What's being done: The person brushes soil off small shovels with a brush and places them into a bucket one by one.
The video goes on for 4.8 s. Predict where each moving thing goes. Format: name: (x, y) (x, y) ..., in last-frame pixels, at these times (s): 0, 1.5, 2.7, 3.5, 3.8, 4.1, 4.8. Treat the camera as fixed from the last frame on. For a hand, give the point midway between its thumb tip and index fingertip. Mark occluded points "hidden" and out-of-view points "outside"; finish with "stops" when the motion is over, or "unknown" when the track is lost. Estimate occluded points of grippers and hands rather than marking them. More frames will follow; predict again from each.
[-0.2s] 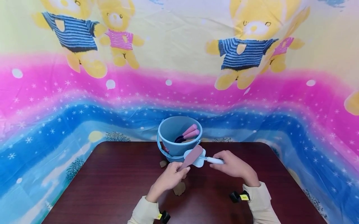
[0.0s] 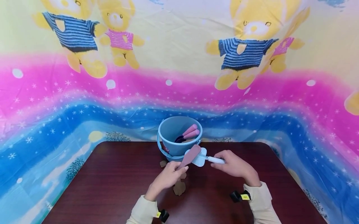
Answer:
light blue small shovel: (204, 158) (205, 158) (208, 155) (202, 139) (192, 131) (182, 126) (175, 132)
pink flat brush: (189, 157) (194, 158) (180, 152) (164, 149) (155, 154) (151, 163) (147, 169)
left hand: (187, 172) (192, 174) (179, 166) (164, 164) (154, 169) (148, 177) (144, 182)
right hand: (215, 167) (214, 167) (221, 165) (213, 149) (202, 138) (193, 132) (182, 133)

